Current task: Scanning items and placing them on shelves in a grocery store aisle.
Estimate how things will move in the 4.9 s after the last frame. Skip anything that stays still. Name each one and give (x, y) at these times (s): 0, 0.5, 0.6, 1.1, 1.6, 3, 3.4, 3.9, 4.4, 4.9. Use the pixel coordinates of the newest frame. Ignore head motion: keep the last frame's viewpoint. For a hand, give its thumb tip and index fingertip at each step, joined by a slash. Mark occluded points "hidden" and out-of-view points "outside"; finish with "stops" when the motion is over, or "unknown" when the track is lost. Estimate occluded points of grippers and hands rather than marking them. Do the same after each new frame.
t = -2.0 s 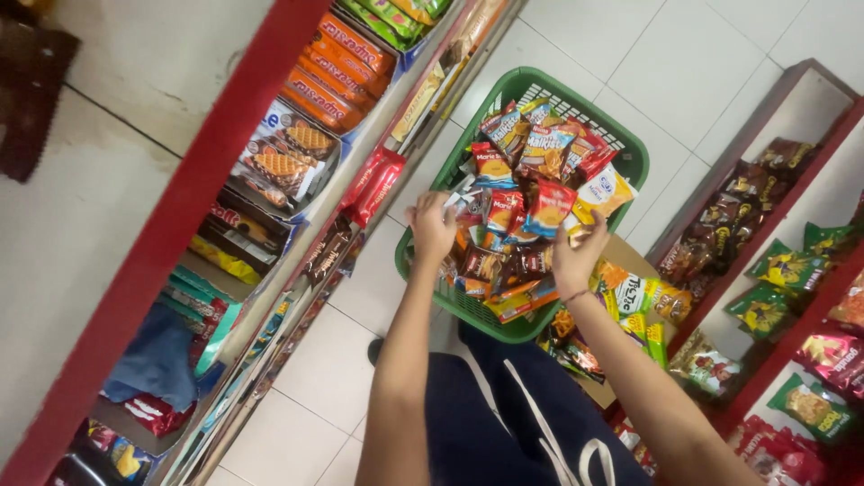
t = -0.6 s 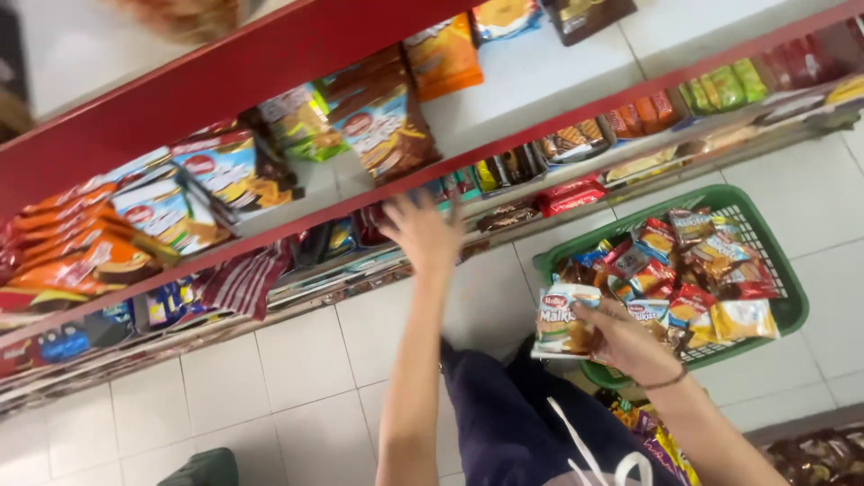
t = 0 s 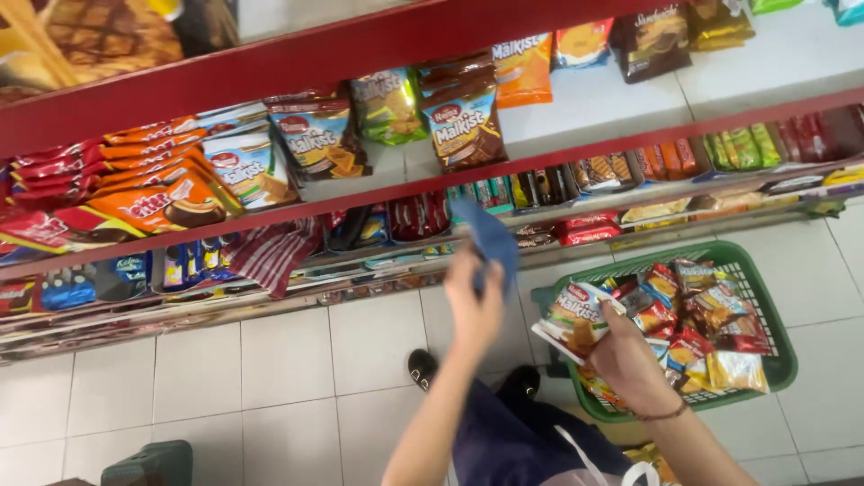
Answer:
white Malkist cracker packet: (576, 321) (590, 307) (610, 304) (641, 291) (680, 287) (611, 298) (551, 281) (568, 288) (557, 299) (481, 295)
blue cloth: (487, 240) (537, 287) (524, 282) (604, 305) (669, 315) (582, 363) (507, 381) (450, 237) (414, 233) (414, 233)
red striped cloth: (275, 254) (275, 254) (275, 254) (275, 254) (275, 254) (275, 254) (275, 254) (275, 254) (319, 275) (394, 313)
left hand: (500, 266)/(491, 260) (541, 319)/(544, 287) (542, 316)/(540, 283) (589, 356)/(613, 322) (631, 353)/(657, 322) (588, 321)/(573, 281) (559, 358)/(575, 320) (485, 248)/(482, 216) (382, 248)/(371, 234) (412, 319)/(397, 283)
right hand: (603, 300)/(575, 298) (629, 299)/(602, 303) (647, 295)/(607, 291) (697, 291)/(625, 267) (755, 296)/(675, 245) (627, 311)/(602, 322) (593, 288)/(546, 290) (607, 264)/(575, 254) (594, 278)/(564, 274) (507, 289)/(487, 276)

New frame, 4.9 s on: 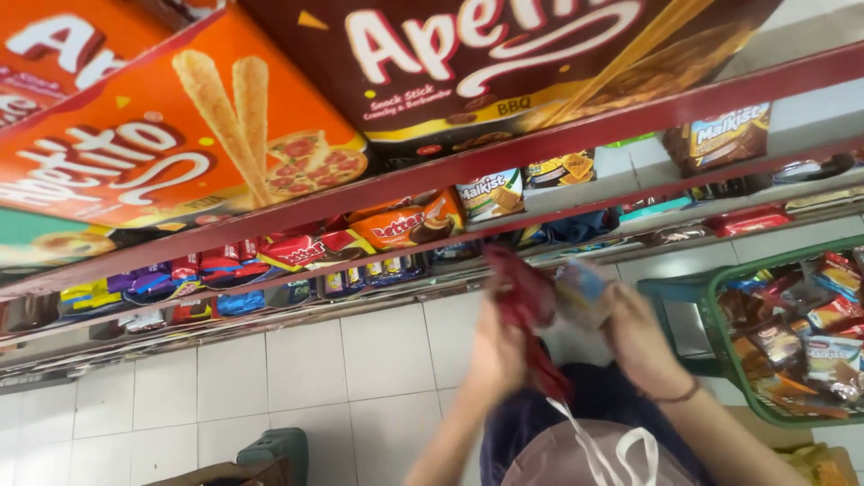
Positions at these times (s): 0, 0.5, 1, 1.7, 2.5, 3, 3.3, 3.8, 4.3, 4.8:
white Malkist cracker packet: (581, 293) (572, 291) (555, 289) (594, 294) (579, 299) (606, 310) (607, 327) (611, 293) (621, 279) (665, 275)
red striped cloth: (524, 308) (521, 318) (504, 350) (518, 312) (522, 325) (401, 262) (410, 271) stops
black barcode scanner: (496, 226) (496, 226) (496, 226) (496, 226) (496, 226) (496, 226) (496, 226) (514, 242) (600, 351) (515, 286)
left hand: (507, 316)/(490, 280) (558, 347)/(567, 331) (508, 338)/(502, 308) (570, 375)/(580, 337) (561, 354)/(560, 331) (448, 236)/(449, 226) (476, 242)/(462, 214) (507, 225)/(492, 215) (557, 396)/(545, 372) (508, 311)/(491, 290)
right hand: (611, 287)/(584, 274) (602, 298)/(558, 287) (624, 261)/(556, 246) (595, 280)/(541, 285) (594, 257)/(536, 271) (634, 255)/(573, 268) (648, 269)/(584, 283) (625, 284)/(607, 273) (630, 273)/(622, 266) (684, 268)/(662, 247)

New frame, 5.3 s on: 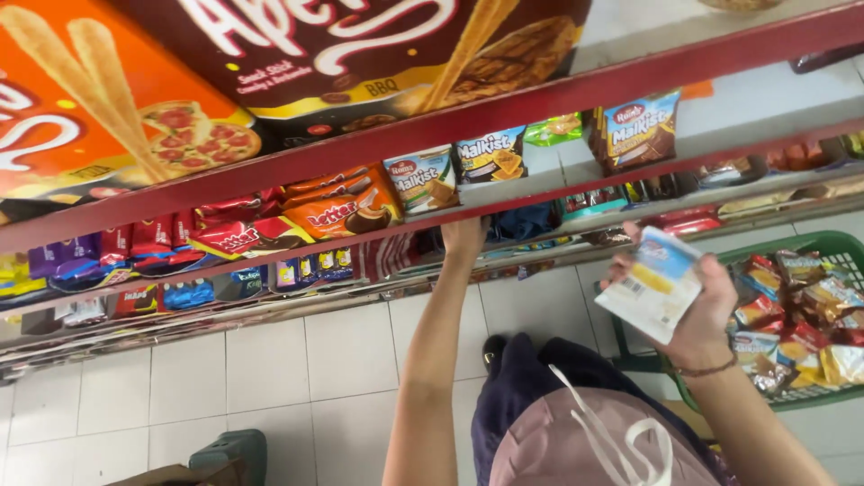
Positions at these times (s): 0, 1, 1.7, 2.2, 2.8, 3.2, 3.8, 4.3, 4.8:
white Malkist cracker packet: (652, 283) (401, 183) (406, 181) (400, 210) stops
white Malkist cracker packet: hidden hidden hidden hidden hidden (660, 376) (667, 391) (633, 365) (659, 319)
black barcode scanner: (466, 227) hidden hidden hidden hidden (467, 211) (467, 211) (456, 226) (445, 241)
left hand: (488, 216)/(478, 194) (407, 208)/(374, 172) (412, 209)/(391, 179) (434, 227)/(420, 206) (609, 365)/(617, 352) (627, 366)/(627, 356) (651, 362)/(660, 361) (542, 283)/(541, 261) (431, 232)/(419, 221)
right hand: (706, 252)/(637, 228) (435, 194)/(435, 159) (440, 197)/(454, 168) (461, 213)/(481, 170) (665, 383)/(689, 373) (671, 390)/(685, 395) (698, 391)/(688, 377) (646, 380)/(626, 354) (664, 334)/(643, 306)

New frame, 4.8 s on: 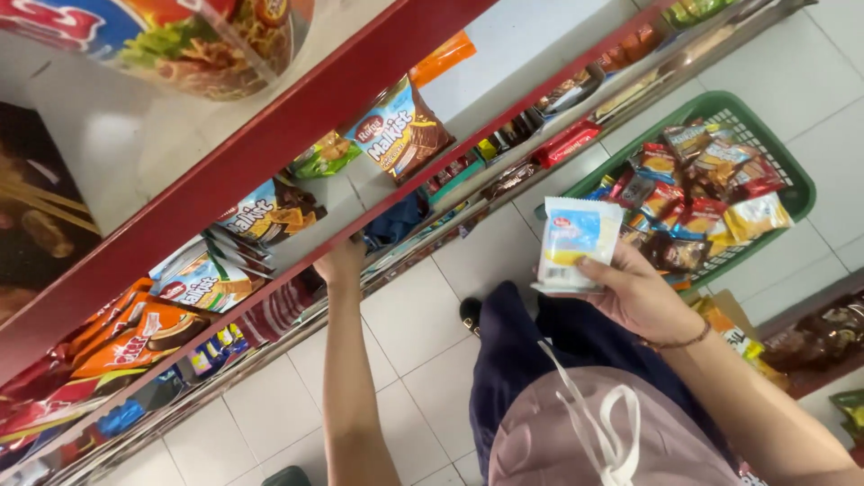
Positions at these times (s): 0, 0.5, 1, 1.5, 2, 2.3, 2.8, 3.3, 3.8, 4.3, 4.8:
white Malkist cracker packet: (578, 246) (564, 239) (526, 246) (521, 294) (467, 285) (284, 328) (206, 325) (214, 307) (211, 298) (214, 291) (218, 271)
black barcode scanner: (348, 248) (504, 361) (451, 366) (376, 250) hidden hidden hidden hidden hidden hidden hidden
left hand: (360, 229)/(344, 222) (526, 388)/(506, 360) (495, 384)/(470, 354) (398, 230)/(385, 225) (422, 260)/(413, 245) (348, 303)/(324, 297) (288, 287)/(255, 284) (291, 278)/(262, 278) (284, 272)/(260, 270) (278, 270)/(266, 269) (282, 274)/(271, 287)
right hand: (584, 261)/(561, 237) (567, 252)/(550, 226) (560, 244)/(523, 213) (571, 246)/(502, 240) (505, 272)/(494, 240) (372, 281)/(347, 242) (316, 259)/(316, 237) (313, 252)/(314, 225) (310, 245)/(313, 216) (312, 241)/(313, 213) (311, 253)/(303, 209)

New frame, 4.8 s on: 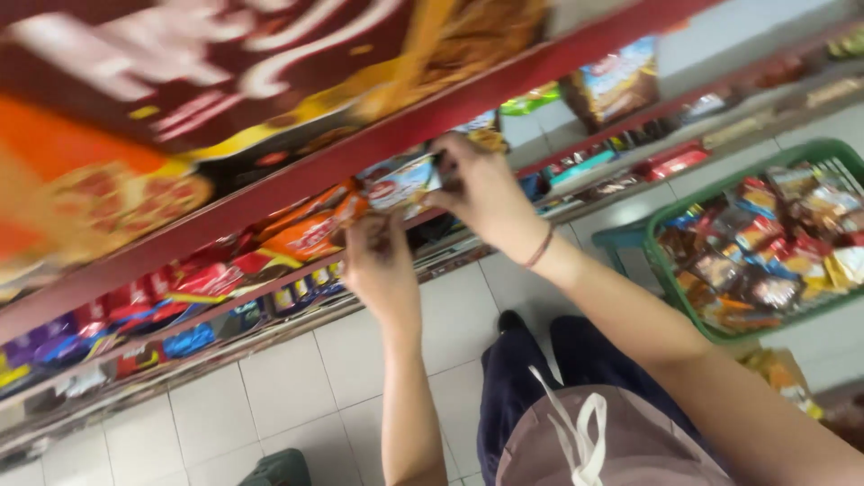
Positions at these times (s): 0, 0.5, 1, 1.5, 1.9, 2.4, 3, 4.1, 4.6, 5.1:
orange Malkist cracker packet: hidden hidden hidden (677, 284) (736, 285) (747, 264) (639, 291) (632, 253) (636, 249) (667, 272)
black barcode scanner: hidden hidden hidden (413, 219) (413, 219) (413, 219) (400, 256) (597, 342) (566, 324) (422, 251)
left hand: (396, 216)/(384, 226) (543, 299)/(539, 282) (649, 322)/(651, 314) (670, 304)/(663, 297) (696, 279)/(690, 274) (714, 247)/(703, 247) (433, 236)/(415, 224) (597, 377)/(579, 346) (567, 353)/(549, 336) (446, 220)/(431, 210)
right hand: (430, 200)/(437, 154) (590, 315)/(600, 288) (730, 352)/(755, 340) (767, 304)/(796, 281) (733, 302)/(743, 283) (704, 303)/(715, 248) (636, 284)/(604, 286) (617, 255)/(594, 233) (626, 249)/(601, 226) (690, 252)/(633, 245)

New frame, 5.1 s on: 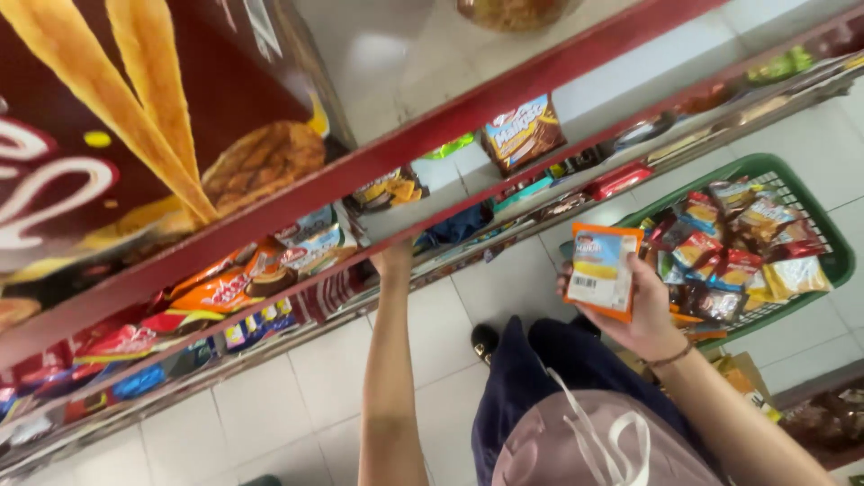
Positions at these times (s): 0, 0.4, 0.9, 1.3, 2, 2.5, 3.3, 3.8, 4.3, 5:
orange Malkist cracker packet: (602, 271) (558, 268) (545, 59) (508, 71) (527, 83) (527, 83) (527, 83) (527, 83) (527, 83) hidden
orange Malkist cracker packet: hidden hidden hidden hidden hidden (648, 338) (638, 309) (564, 295) (551, 292) (520, 328)
blue cloth: (456, 227) (456, 227) (456, 227) (456, 227) (456, 227) (456, 227) (456, 227) (444, 218) (440, 223) (470, 324)
black barcode scanner: (385, 257) (366, 254) stops
left hand: (410, 224)/(396, 215) (517, 272)/(502, 240) (476, 139)/(437, 86) (456, 137)/(426, 87) (566, 251)/(568, 230) (634, 338)/(635, 334) (651, 263)/(646, 255) (448, 224)/(429, 209) (435, 224)/(433, 213) (486, 331)/(479, 295)
right hand: (632, 249)/(581, 244) (569, 273)/(559, 249) (558, 51)/(564, 19) (512, 58)/(520, 31) (697, 171)/(741, 156) (655, 348)/(663, 338) (640, 311)/(611, 308) (580, 271)/(528, 280) (567, 280)/(551, 267) (545, 305)/(515, 297)

